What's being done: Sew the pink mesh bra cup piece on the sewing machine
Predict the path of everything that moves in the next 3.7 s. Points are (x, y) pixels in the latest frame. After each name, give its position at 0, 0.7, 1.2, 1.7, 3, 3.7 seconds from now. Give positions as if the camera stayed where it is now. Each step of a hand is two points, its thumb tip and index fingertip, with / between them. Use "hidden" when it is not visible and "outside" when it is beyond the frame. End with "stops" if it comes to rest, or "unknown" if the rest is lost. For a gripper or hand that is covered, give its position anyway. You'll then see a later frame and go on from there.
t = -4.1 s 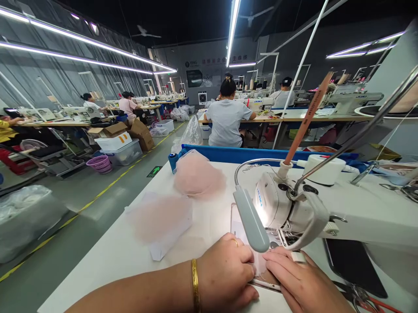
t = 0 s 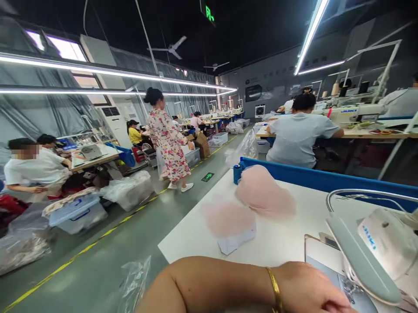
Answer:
pink mesh bra cup piece: (346, 300) (351, 310) outside outside outside outside

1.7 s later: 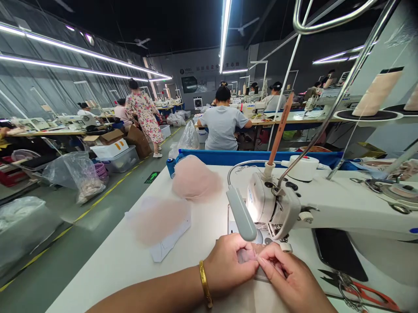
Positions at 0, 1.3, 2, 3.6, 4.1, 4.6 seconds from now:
pink mesh bra cup piece: (253, 258) (258, 265) (256, 262) (260, 268) (256, 260) (256, 252)
left hand: (258, 266)/(250, 262) (254, 259)/(249, 261) (257, 307)/(247, 265) (249, 280)/(245, 281) (251, 256)/(248, 257) (250, 249)/(254, 254)
right hand: (260, 256)/(261, 270) (264, 256)/(254, 247) (266, 265)/(260, 244) (273, 274)/(265, 277) (272, 261)/(256, 251) (269, 255)/(259, 249)

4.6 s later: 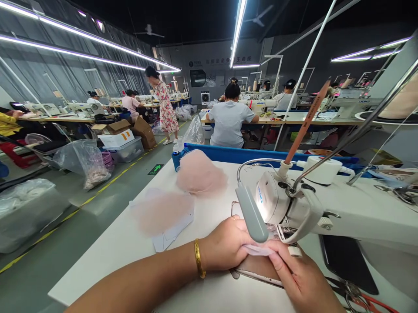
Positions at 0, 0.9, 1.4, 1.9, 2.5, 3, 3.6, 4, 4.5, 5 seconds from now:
pink mesh bra cup piece: (257, 251) (255, 256) (254, 248) (252, 241) (258, 271) (257, 265) (257, 259) (257, 257) (254, 243) (255, 242)
left hand: (252, 248)/(256, 253) (247, 261)/(241, 266) (247, 241)/(241, 247) unknown
right hand: (271, 256)/(260, 248) (278, 266)/(260, 258) (272, 258)/(256, 247) (276, 257)/(263, 243) (283, 274)/(260, 269) (283, 265)/(262, 253) (283, 273)/(260, 264) (281, 270)/(261, 264) (274, 261)/(257, 245) (268, 256)/(257, 245)

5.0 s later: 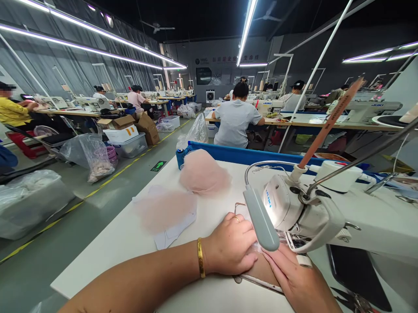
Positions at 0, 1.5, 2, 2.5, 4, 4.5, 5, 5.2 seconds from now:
pink mesh bra cup piece: (258, 245) (252, 234) (253, 258) (235, 261) hidden hidden (254, 255) (255, 256)
right hand: (270, 260)/(260, 247) (273, 257)/(265, 240) (256, 279)/(243, 263) (250, 288)/(245, 268) unknown

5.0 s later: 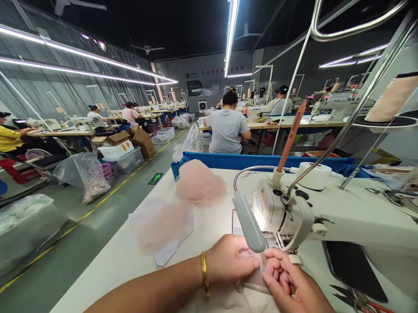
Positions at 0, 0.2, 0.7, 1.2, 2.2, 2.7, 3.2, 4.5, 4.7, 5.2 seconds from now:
pink mesh bra cup piece: (255, 263) (256, 263) (257, 266) (260, 272) (257, 268) (256, 268) (264, 285) (258, 266) (258, 267) (258, 269)
left hand: (257, 267)/(255, 266) (259, 270)/(258, 273) (263, 272)/(262, 281) (262, 274)/(254, 280) (264, 272)/(265, 263) (255, 266)/(253, 266) (257, 265)/(256, 275) (260, 266)/(262, 270) (261, 267)/(257, 272) (260, 265)/(258, 277)

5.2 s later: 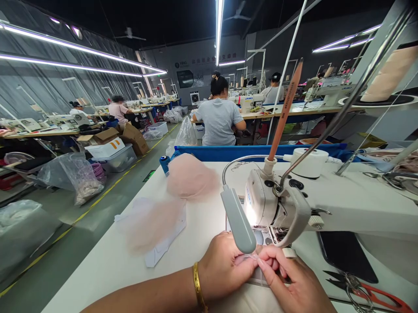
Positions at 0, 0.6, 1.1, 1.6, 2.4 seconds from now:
pink mesh bra cup piece: (252, 262) (253, 261) (253, 266) (257, 270) (255, 260)
left hand: (254, 258)/(252, 269) (260, 267)/(250, 264) (246, 259)/(245, 253) (252, 264)/(247, 269) (248, 252)/(245, 252)
right hand: (263, 258)/(260, 266) (264, 258)/(261, 265) (257, 255)/(261, 258) (268, 260)/(254, 253) (266, 256)/(255, 239)

